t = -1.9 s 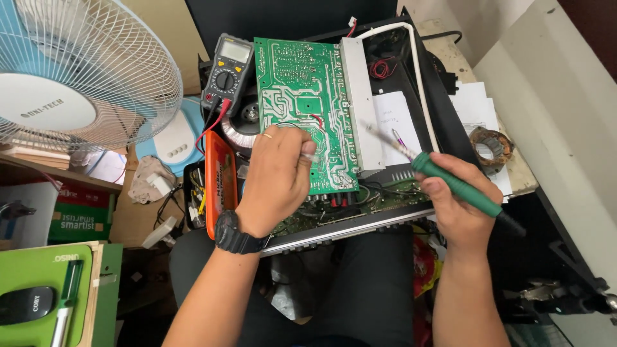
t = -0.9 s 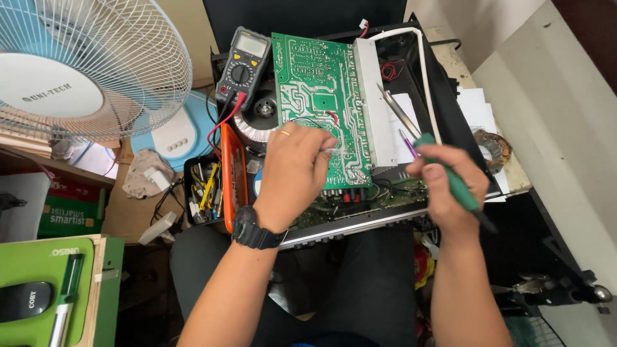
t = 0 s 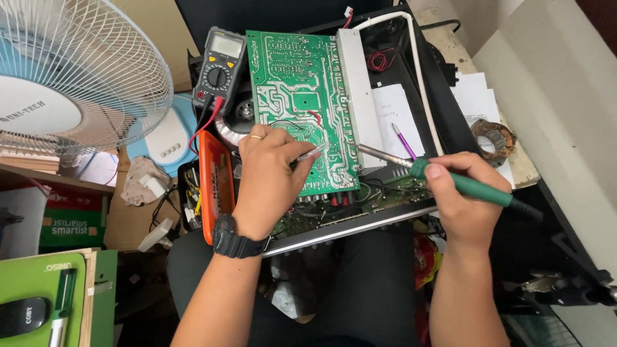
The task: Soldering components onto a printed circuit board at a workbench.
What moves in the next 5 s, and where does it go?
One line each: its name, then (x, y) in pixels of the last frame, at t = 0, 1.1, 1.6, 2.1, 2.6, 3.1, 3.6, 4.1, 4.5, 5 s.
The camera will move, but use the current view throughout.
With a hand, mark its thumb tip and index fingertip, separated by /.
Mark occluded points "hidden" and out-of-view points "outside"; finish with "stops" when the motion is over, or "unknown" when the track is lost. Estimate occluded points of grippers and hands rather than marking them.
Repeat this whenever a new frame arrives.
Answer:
right hand: (435, 165)/(433, 163) (422, 166)/(423, 167) stops

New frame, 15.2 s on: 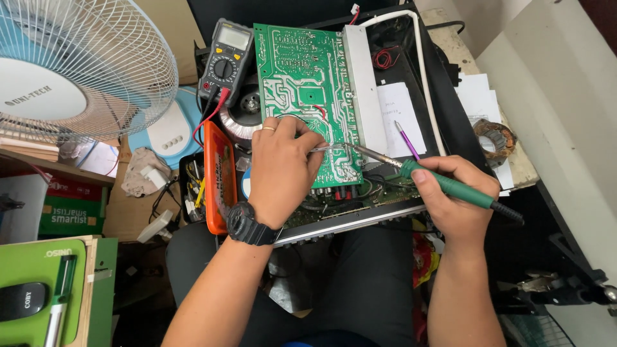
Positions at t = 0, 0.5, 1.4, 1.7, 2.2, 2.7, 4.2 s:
silver solder wire: (321, 147) (320, 148) (318, 148) (319, 150) (320, 150) (319, 150) (326, 87)
left hand: (323, 144)/(319, 148) (323, 144)/(320, 148) (320, 144)/(318, 148) (321, 148)/(319, 151) (322, 147)/(320, 149) (321, 147)/(317, 150) (315, 104)/(314, 93)

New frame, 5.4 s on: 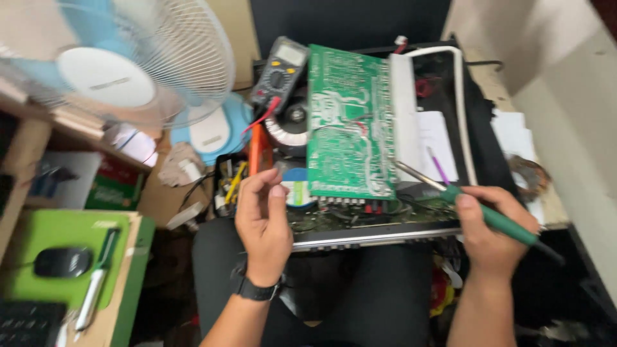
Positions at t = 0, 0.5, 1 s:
green-handled soldering iron: (469, 204) (481, 200) (484, 202)
left hand: (276, 188)/(277, 174) (282, 200)/(286, 190) (313, 220)/(315, 227)
right hand: (467, 194)/(467, 189) (482, 189)/(480, 185) (487, 192)/(484, 188)

